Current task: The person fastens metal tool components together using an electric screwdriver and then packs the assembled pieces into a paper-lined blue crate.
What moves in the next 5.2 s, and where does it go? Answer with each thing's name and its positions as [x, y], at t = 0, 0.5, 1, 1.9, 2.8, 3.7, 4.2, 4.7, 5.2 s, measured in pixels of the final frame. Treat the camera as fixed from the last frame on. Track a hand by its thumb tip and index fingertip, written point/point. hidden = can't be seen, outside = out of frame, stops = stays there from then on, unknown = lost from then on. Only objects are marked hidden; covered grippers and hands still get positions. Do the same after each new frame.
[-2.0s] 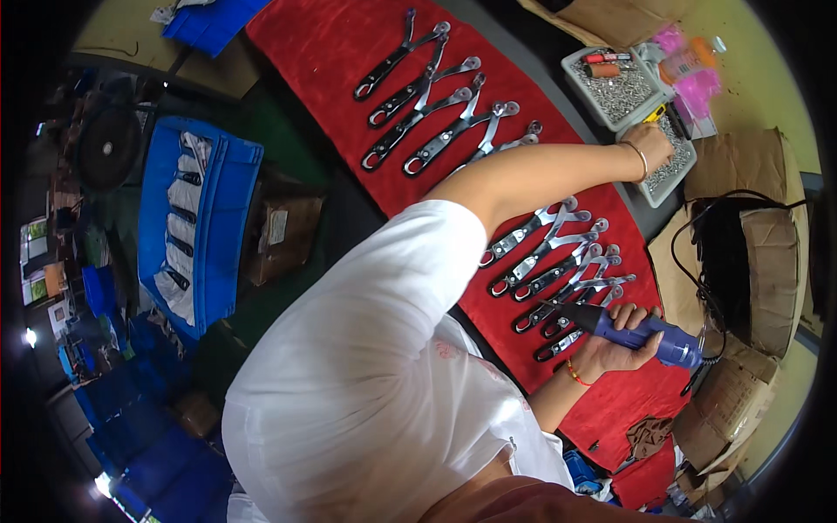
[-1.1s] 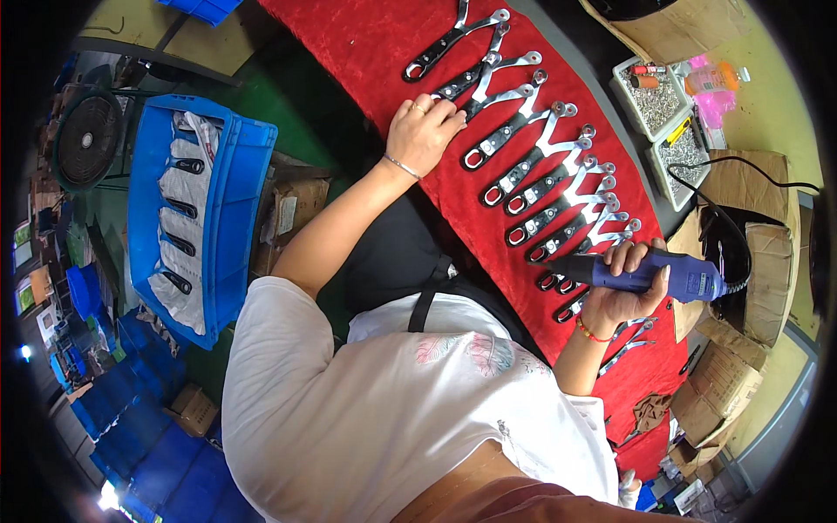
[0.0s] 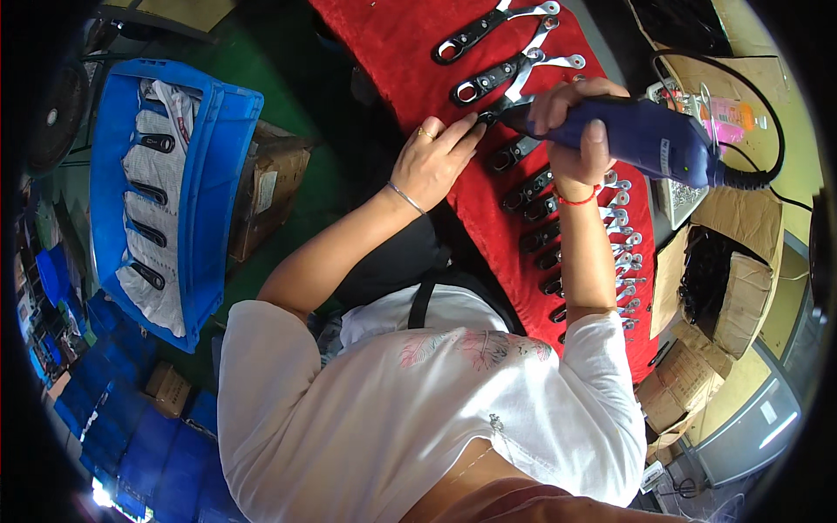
blue electric screwdriver: [625, 135] [653, 114] [637, 76] [613, 86] [630, 24] [609, 17] [610, 23] [587, 1] [580, 56]
Y-shaped metal tool handle: [497, 111] [514, 113] [506, 131] stops
left hand: [467, 151]/[482, 127] [489, 151]/[501, 125] [472, 109]/[485, 88] [476, 107]/[479, 92] [484, 64]/[480, 65] [460, 66]/[467, 48] [454, 71]/[464, 52] [453, 71]/[461, 52] [437, 54]/[445, 33]
right hand: [594, 130]/[582, 80] [654, 104]/[639, 52] [610, 57]/[593, 19] [568, 77]/[552, 32] [599, 23]/[580, 13] outside [586, 2]/outside outside [597, 98]/[627, 69]

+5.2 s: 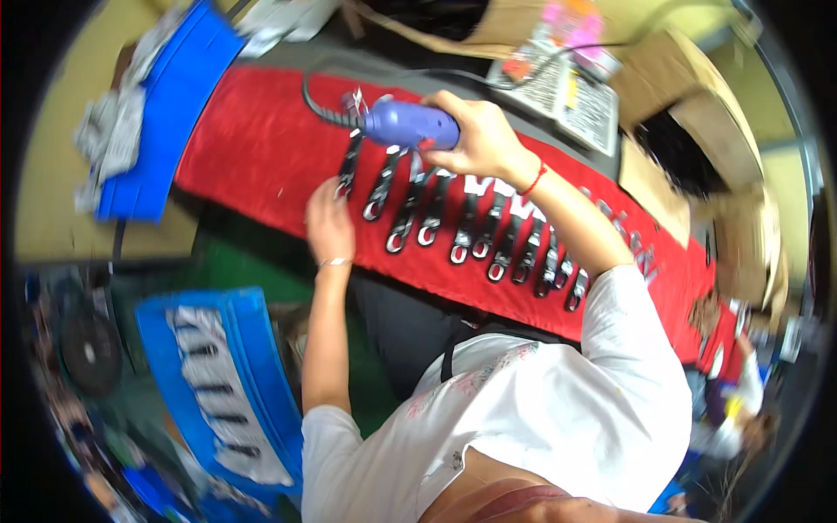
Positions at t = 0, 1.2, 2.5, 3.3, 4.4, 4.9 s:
blue electric screwdriver: [412, 127] [634, 147] [620, 174] stops
Y-shaped metal tool handle: [351, 157] [351, 157] [398, 152] [272, 229] [190, 320] [211, 337]
Y-shaped metal tool handle: [385, 180] hidden [423, 176] [294, 250] [185, 330] [208, 363]
Y-shaped metal tool handle: [407, 209] [407, 209] [407, 209] [407, 209] [428, 194] [410, 221]
left hand: [340, 198]/[333, 180] [529, 85]/[531, 76] [420, 170]/[396, 149] [290, 245]/[288, 229] [191, 349]/[180, 339] [214, 365]/[204, 351]
right hand: [435, 149]/[436, 109] [627, 192]/[636, 182] [460, 165]/[472, 175] [457, 162]/[474, 175] [438, 182]/[466, 188] [430, 194]/[443, 193]

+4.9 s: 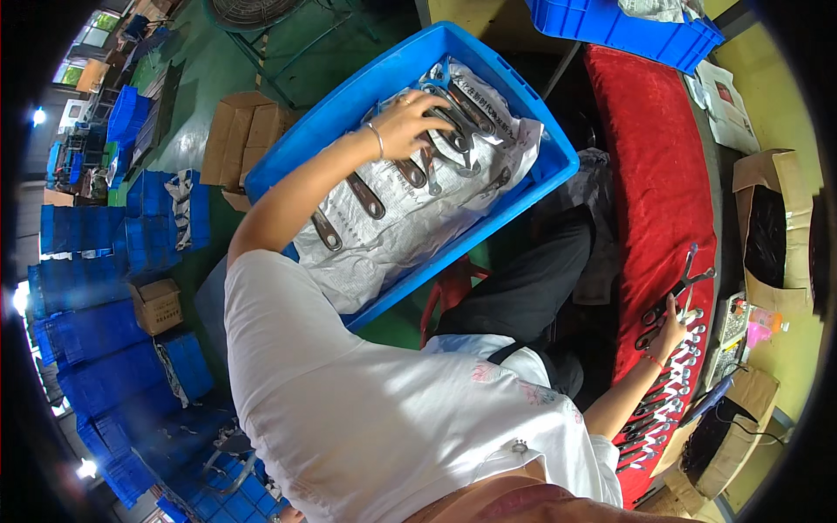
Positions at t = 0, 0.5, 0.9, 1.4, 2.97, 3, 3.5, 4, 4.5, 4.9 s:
Y-shaped metal tool handle: [442, 144] [507, 163] [420, 136] stops
Y-shaped metal tool handle: [670, 298] [580, 277] [604, 297] [567, 257] hidden hidden hidden [366, 174] stops
Y-shaped metal tool handle: [669, 338] [669, 338] [669, 338] [669, 338] [663, 328] [656, 306] [360, 212] [374, 222] [331, 208] [318, 215]
Y-shaped metal tool handle: [664, 358] [664, 358] [664, 358] [664, 358] [664, 358] [664, 358] [664, 358] [664, 358] [664, 358] [633, 307]
Y-shaped metal tool handle: [664, 363] [664, 363] [664, 363] hidden hidden hidden hidden hidden hidden [651, 294]
left hand: [433, 149]/[455, 134] [515, 196]/[520, 185] [376, 180]/[389, 163] [541, 259]/[558, 204] [662, 308]/[649, 318] [668, 303]/[655, 320] [393, 201]/[406, 201] [348, 205]/[354, 208] [342, 217]/[354, 208] [440, 254]/[470, 240]
right hand: [674, 295]/[674, 301] [584, 238]/[574, 239] [614, 255]/[610, 259] [600, 234]/[585, 213] [663, 318]/[652, 317] [675, 332]/[660, 334] [653, 271]/[669, 284] [672, 351]/[685, 346] [679, 351]/[670, 365] [645, 298]/[644, 290]

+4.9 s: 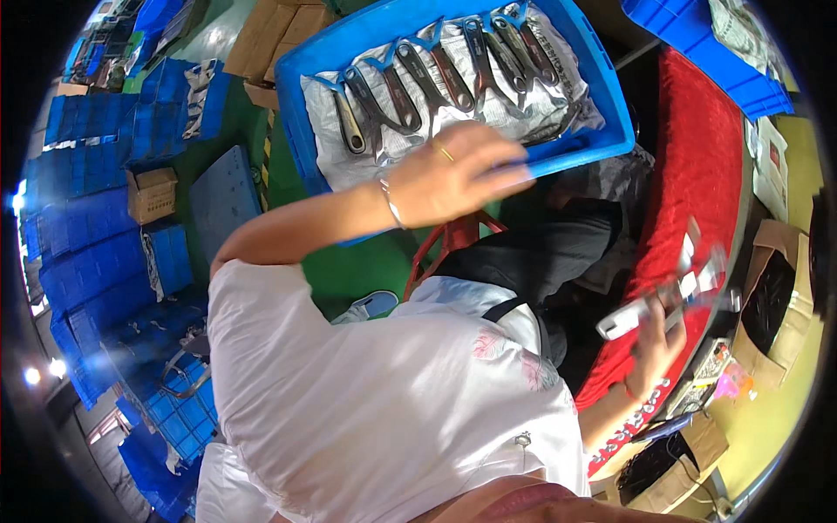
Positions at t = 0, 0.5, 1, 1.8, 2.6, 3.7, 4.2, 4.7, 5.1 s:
crumpled newspaper sheet: hidden hidden hidden hidden [475, 85] [466, 103] [437, 96] [443, 104] [424, 89]
Y-shaped metal tool handle: [643, 309] [449, 130] [487, 70] hidden hidden hidden hidden hidden hidden
Y-shaped metal tool handle: [664, 303] [621, 186] [707, 274] [757, 268] outside [513, 42] [496, 37] [470, 44] [472, 62]
left hand: [482, 183]/[522, 177] [435, 152]/[449, 118] [475, 118]/[498, 91] unknown
right hand: [657, 305]/[656, 297] [610, 172]/[595, 170] [705, 251]/[696, 248] [738, 247]/[734, 243] [537, 7]/outside [516, 67]/[524, 49] [496, 60]/[501, 48] [472, 63]/[492, 41] [515, 44]/[523, 26]

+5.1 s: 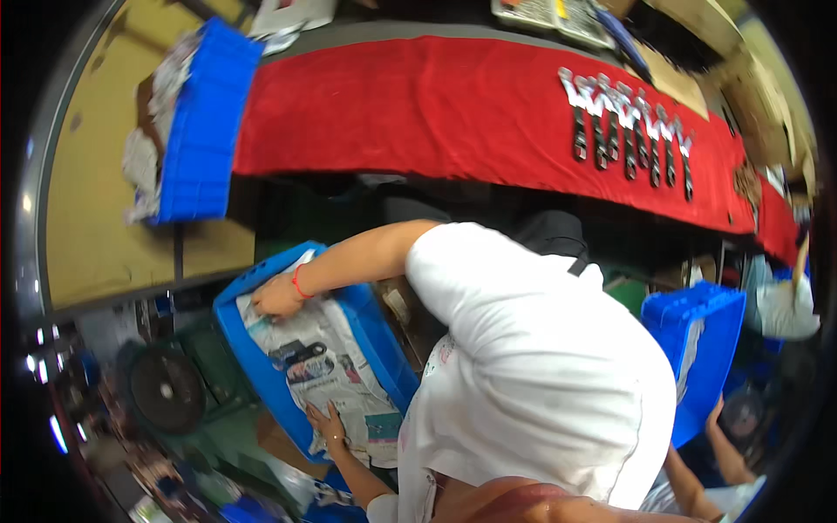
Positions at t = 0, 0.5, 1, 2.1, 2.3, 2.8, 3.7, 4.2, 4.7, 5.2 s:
Y-shaped metal tool handle: [578, 120] [587, 120] [548, 134] [312, 412] [311, 394] [337, 418] [346, 411] [341, 419] [348, 424] [341, 416]
Y-shaped metal tool handle: [598, 128] [598, 128] [590, 131] [322, 385] [322, 366] [330, 368] [326, 375] [337, 385] stops
Y-shaped metal tool handle: [612, 128] [612, 128] [612, 128] [647, 142] [655, 140] [377, 179] [280, 298] stops
Y-shaped metal tool handle: [629, 144] [629, 144] [629, 144] hidden hidden [366, 156] [292, 334] [296, 321] stops
left hand: [330, 406]/[306, 404] [487, 168]/[486, 149] [567, 128]/[559, 127] [311, 379]/[313, 387] [309, 368]/[312, 375] [338, 407]/[325, 424] [318, 368]/[306, 385] [333, 403]/[320, 418] [323, 396]/[311, 409] [332, 376]/[318, 393]
right hand: [279, 323]/[264, 315] [577, 136]/[596, 135] [594, 128]/[611, 129] [478, 93]/[497, 86] [271, 91]/[289, 87] [368, 181]/[370, 178] [311, 340]/[294, 321] [286, 330]/[289, 313] [304, 342]/[294, 330] [315, 356]/[306, 341]

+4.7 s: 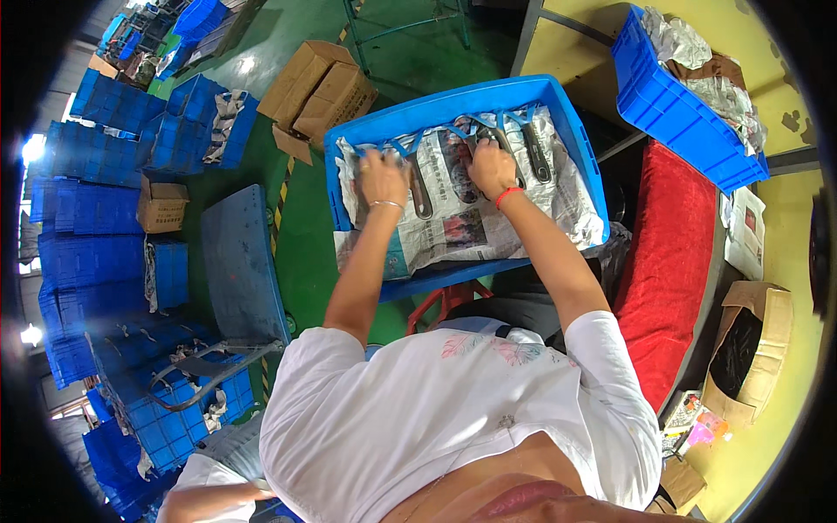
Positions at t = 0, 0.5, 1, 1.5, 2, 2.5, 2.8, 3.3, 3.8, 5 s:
Y-shaped metal tool handle: [476, 154] [461, 172] stops
Y-shaped metal tool handle: [584, 469] [584, 469] [584, 469] [584, 469] [584, 469] [588, 464] [593, 443] [611, 421] [594, 276] [536, 154]
Y-shaped metal tool handle: [571, 480] [571, 480] [571, 480] [571, 480] [571, 480] [571, 480] [581, 479] [565, 485] [530, 510] [638, 354]
Y-shaped metal tool handle: [561, 492] [561, 492] [561, 492] [561, 492] [561, 492] [561, 492] [561, 492] [562, 500] [539, 512] [614, 388]
Y-shaped metal tool handle: [547, 505] [547, 505] [547, 505] [547, 505] [547, 505] [547, 505] [547, 505] [544, 508] [543, 514] [623, 391]
left hand: [403, 164]/[386, 146] [425, 177]/[401, 154] [434, 178]/[420, 149] [497, 165]/[499, 138] [500, 169]/[503, 137] [608, 401]/[618, 401] [600, 450]/[597, 444] [612, 430]/[613, 426] [594, 293]/[606, 267] [620, 368]/[623, 351]
right hand: [472, 156]/[486, 147] [456, 166]/[472, 158] [488, 141]/[501, 135] [529, 144]/[531, 141] [606, 212]/[614, 211] [576, 461]/[571, 464] [584, 474]/[577, 477] [561, 487]/[554, 495] [548, 514]/[544, 511] [619, 378]/[626, 374]

